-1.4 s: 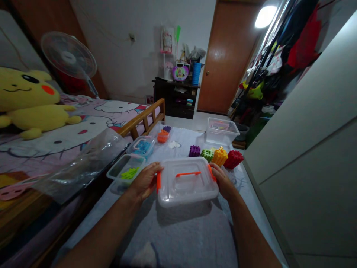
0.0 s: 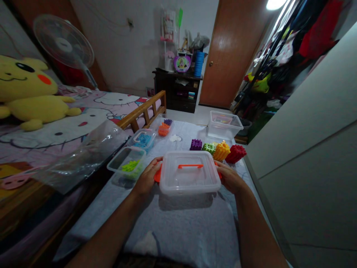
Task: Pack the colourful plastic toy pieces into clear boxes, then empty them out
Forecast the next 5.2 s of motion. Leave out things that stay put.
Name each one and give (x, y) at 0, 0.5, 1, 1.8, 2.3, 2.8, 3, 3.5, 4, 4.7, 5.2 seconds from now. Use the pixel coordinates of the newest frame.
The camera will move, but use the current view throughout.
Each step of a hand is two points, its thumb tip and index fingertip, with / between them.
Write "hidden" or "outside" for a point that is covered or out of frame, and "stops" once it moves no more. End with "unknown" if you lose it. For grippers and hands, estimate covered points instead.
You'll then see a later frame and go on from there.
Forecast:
clear plastic box with orange latches: (189, 180) (184, 182) (180, 182) (184, 178) stops
clear lid with orange handle: (190, 170) (184, 172) (199, 168) (244, 187) (237, 193) (233, 190) (239, 190) stops
stack of purple toy pieces: (197, 141) (197, 141) (197, 141) (197, 141) (197, 141) (197, 141) (197, 141) (197, 141) (197, 143) (198, 140) (198, 186)
left hand: (162, 162)/(166, 159) (159, 164)/(161, 159) (160, 166)/(161, 159) (163, 170)/(158, 157) (164, 169)/(165, 155) (163, 170)/(164, 156) (165, 167)/(161, 153) (193, 151)/(199, 138) (193, 152)/(196, 144) (193, 148)/(195, 138) (192, 194)/(196, 182)
right hand: (212, 168)/(206, 163) (204, 169)/(202, 160) (213, 165)/(209, 167) (255, 188)/(251, 187) (242, 191)/(239, 186) (232, 189)/(230, 181) (224, 179)/(220, 171) (212, 179)/(208, 171) (212, 180)/(207, 173) stops

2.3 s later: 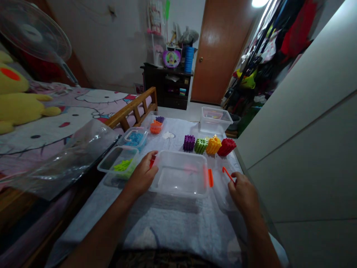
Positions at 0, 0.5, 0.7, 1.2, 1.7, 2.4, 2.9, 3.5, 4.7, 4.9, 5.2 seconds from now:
stack of purple toy pieces: (190, 138) (190, 138) (190, 138) (190, 138) (190, 139) (191, 136) (193, 179) (193, 181) (194, 176) stops
left hand: (158, 165)/(159, 153) (157, 167)/(157, 153) (159, 164)/(155, 150) (187, 147)/(192, 134) (186, 148)/(189, 140) (186, 144)/(188, 134) (187, 187)/(191, 176) (189, 192)/(192, 174) (190, 185)/(190, 173) (191, 186)/(190, 173) (190, 186)/(192, 170)
right hand: (233, 180)/(230, 176) (224, 179)/(222, 173) (217, 171)/(213, 165) (206, 172)/(202, 165) (206, 173)/(201, 167) stops

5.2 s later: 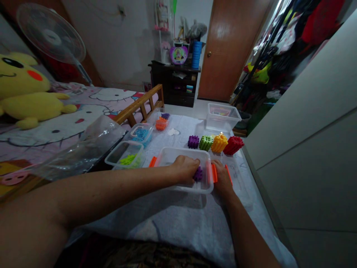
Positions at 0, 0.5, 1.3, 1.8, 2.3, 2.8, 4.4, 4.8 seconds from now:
stack of purple toy pieces: (194, 140) (194, 140) (195, 141) (195, 133) (182, 179) stops
left hand: (193, 184)/(196, 168) (195, 142)/(197, 133) (192, 148)/(191, 140) (191, 142)/(190, 134) (177, 183)/(181, 175) (173, 190)/(183, 179) unknown

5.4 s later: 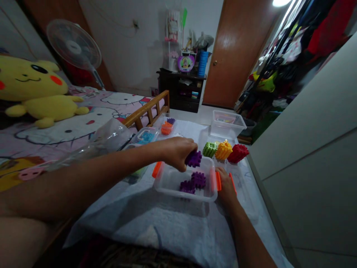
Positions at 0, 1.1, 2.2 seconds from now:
stack of purple toy pieces: (194, 159) (186, 176) (185, 176)
left hand: (185, 166)/(192, 156) (180, 180)/(183, 170) (181, 178)/(183, 172)

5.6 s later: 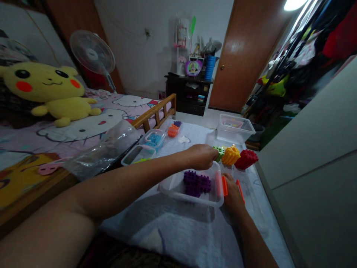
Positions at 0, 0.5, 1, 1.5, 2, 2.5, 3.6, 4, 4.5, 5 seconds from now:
stack of green toy pieces: (219, 151) (217, 152) (218, 151) (215, 144) (181, 179) (181, 186) (178, 189) stops
left hand: (210, 161)/(213, 161) (216, 161)/(218, 148) (215, 162)/(215, 151) (210, 153)/(212, 142) (174, 182)/(178, 174) (175, 186)/(177, 182) (182, 178)/(183, 180) (215, 157)/(219, 147) (213, 163)/(216, 156) (215, 156)/(217, 149)

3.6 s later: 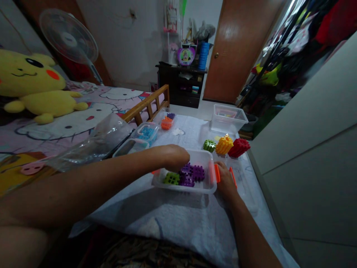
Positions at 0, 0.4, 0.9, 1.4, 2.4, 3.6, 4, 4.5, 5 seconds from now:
stack of green toy pieces: (209, 146) (209, 146) (213, 147) (211, 144) (212, 147) (178, 170) stops
left hand: (177, 169)/(178, 171) (209, 147)/(213, 137) (207, 153)/(211, 146) (209, 146)/(211, 140) (206, 155)/(208, 149) (175, 165)/(177, 164) (174, 171)/(178, 167) (172, 170)/(176, 166) (177, 163)/(178, 163)

